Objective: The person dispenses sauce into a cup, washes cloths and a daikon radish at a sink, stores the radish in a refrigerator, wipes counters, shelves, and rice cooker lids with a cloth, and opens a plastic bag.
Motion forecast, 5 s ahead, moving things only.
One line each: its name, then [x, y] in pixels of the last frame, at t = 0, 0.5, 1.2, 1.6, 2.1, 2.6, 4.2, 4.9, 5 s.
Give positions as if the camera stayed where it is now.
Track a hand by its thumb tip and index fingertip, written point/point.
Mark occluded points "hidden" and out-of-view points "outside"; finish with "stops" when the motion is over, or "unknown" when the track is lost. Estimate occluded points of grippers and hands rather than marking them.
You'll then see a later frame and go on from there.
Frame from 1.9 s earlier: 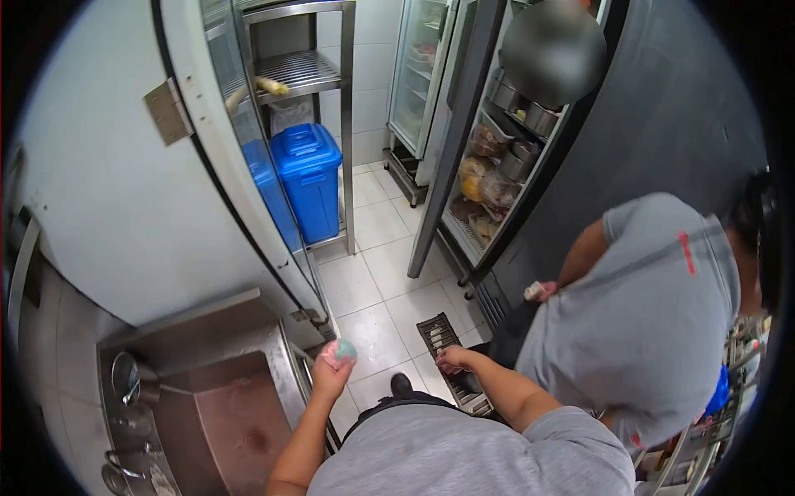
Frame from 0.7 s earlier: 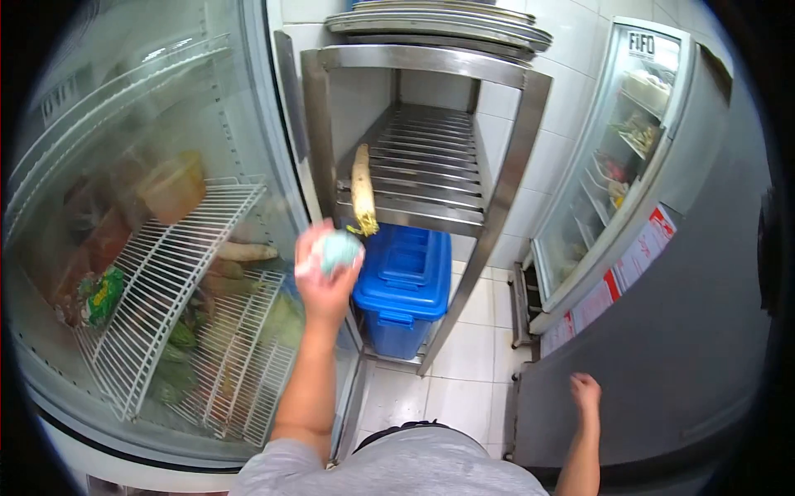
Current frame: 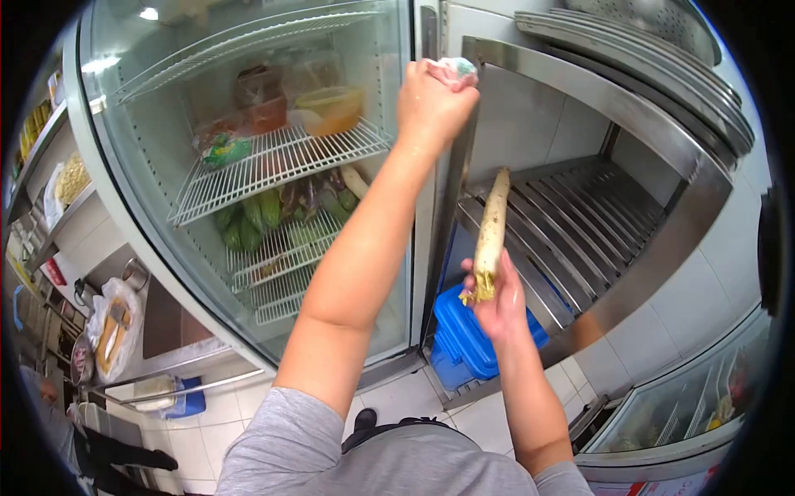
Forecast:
white daikon radish: [491, 231] [494, 311] [382, 191] [373, 213] [394, 182] [391, 182] hidden hidden hidden
pink and teal cloth bundle: [455, 73] [468, 155] hidden outside hidden outside [153, 439] outside outside
glass refrigerator door: [267, 180] [302, 201] [88, 336] [101, 323] [83, 321] [84, 326] hidden hidden hidden
left hand: [467, 89]/[442, 75] [542, 195]/[529, 158] unknown
right hand: [495, 255]/[479, 255] [511, 389]/[526, 357] [401, 218]/[404, 202] [398, 247]/[388, 248] [395, 219]/[394, 203] [385, 246]/[386, 223] [146, 435]/[149, 437] outside [151, 494]/[154, 492]

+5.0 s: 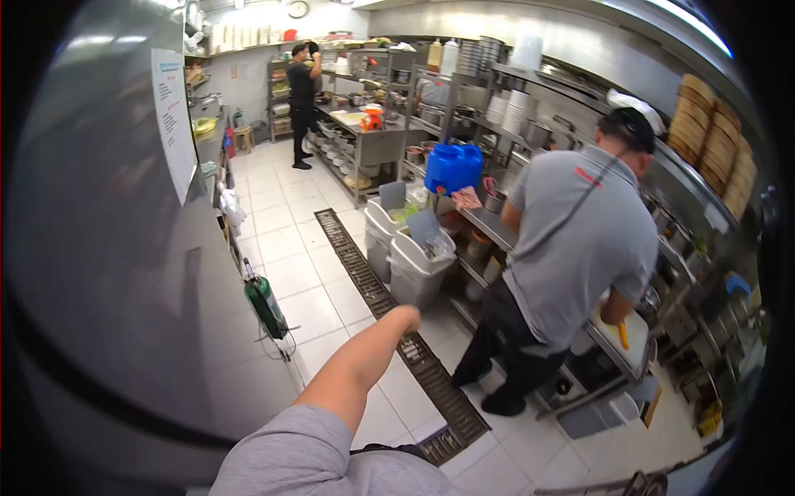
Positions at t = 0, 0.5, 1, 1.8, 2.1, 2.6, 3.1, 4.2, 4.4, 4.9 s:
pink and teal cloth bundle: [443, 444] [449, 342] [358, 269] [265, 186] [242, 179] [197, 160] [197, 160] hidden hidden hidden
green cleaning cloth: hidden [205, 169] [205, 169] [205, 169] [205, 169] [206, 168] [216, 150] [222, 124] stops
left hand: [434, 327]/[427, 325] [348, 341]/[344, 339] [309, 268]/[306, 271] [268, 155]/[268, 160] [247, 156]/[248, 161] [215, 160]/[205, 163] [221, 148]/[218, 143] [225, 123]/[224, 120] unknown
right hand: outside [447, 329]/[449, 337] [395, 257]/[403, 262] [287, 157]/[286, 155] [327, 190]/[331, 192] [300, 165]/[303, 167] [272, 157]/[275, 159] [266, 136]/[267, 137] [272, 141]/[273, 142] [267, 125]/[269, 125]

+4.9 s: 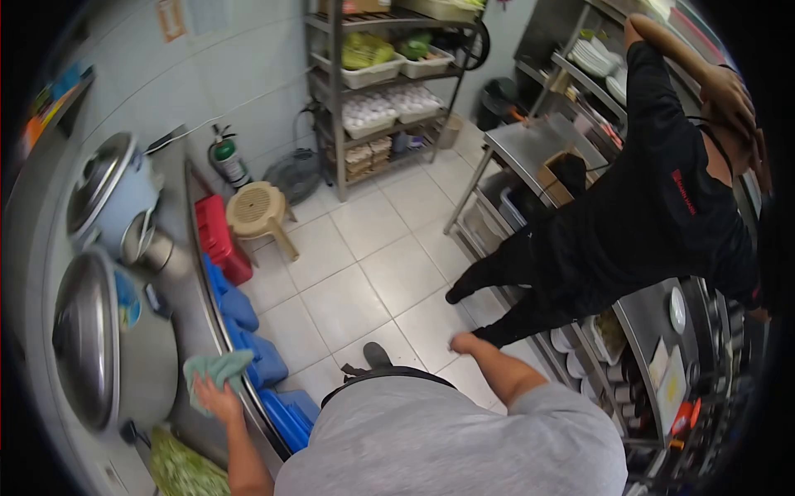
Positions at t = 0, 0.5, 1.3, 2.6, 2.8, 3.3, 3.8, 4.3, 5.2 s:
green cleaning cloth: [217, 376] [209, 374] [210, 353] [68, 198] [74, 225] [102, 147] [93, 177] [135, 331] [193, 417]
left hand: [226, 385]/[206, 373] [212, 366]/[196, 356] [202, 355]/[193, 369] [109, 165]/[96, 169] [108, 166]/[95, 170] [106, 171]/[93, 174] [102, 170]/[84, 187] [111, 299]/[105, 338] [186, 406]/[184, 434]
right hand: [448, 351]/[453, 349] [416, 314]/[420, 310] [91, 160]/[87, 159] [70, 199]/[74, 205] [76, 211]/[73, 223] [101, 154]/[100, 152] [91, 174]/[84, 180] [52, 312]/[45, 313] [54, 323]/[45, 333]

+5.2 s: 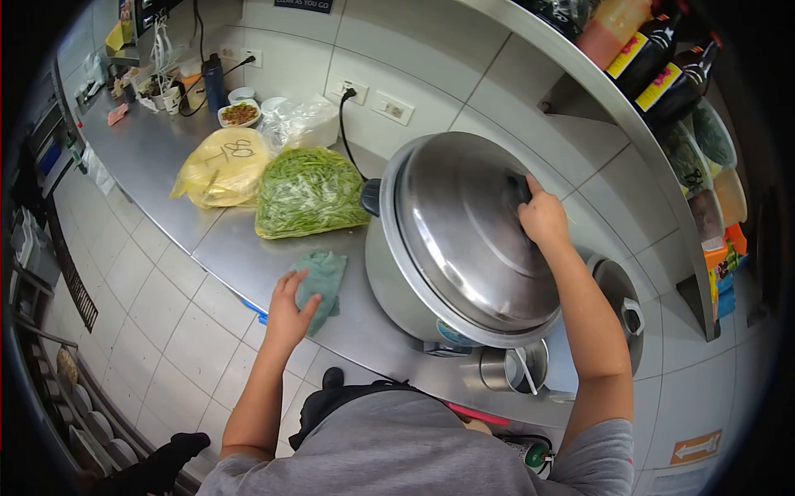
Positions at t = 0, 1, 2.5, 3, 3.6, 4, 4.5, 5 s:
green cleaning cloth: [318, 285] [360, 319] [298, 282] [175, 206] [176, 222] [175, 219] [172, 211] [214, 190]
yellow plastic bag of wrappers: [224, 169] [224, 169] [224, 169] [224, 169] [190, 153] [119, 141] [154, 144] [165, 151]
left hand: [319, 300]/[303, 268] [373, 346]/[376, 323] [159, 414]/[156, 404] [112, 284]/[114, 280] [134, 194]/[141, 184] [129, 178]/[138, 171] [133, 177]/[141, 170] [146, 118]/[147, 112]
right hand: [529, 206]/[532, 176] [519, 222]/[532, 189] [253, 316]/[256, 284] [149, 222]/[145, 201] [176, 119]/[173, 119] [120, 94]/[118, 94] [149, 137]/[155, 129] [153, 141]/[157, 131]

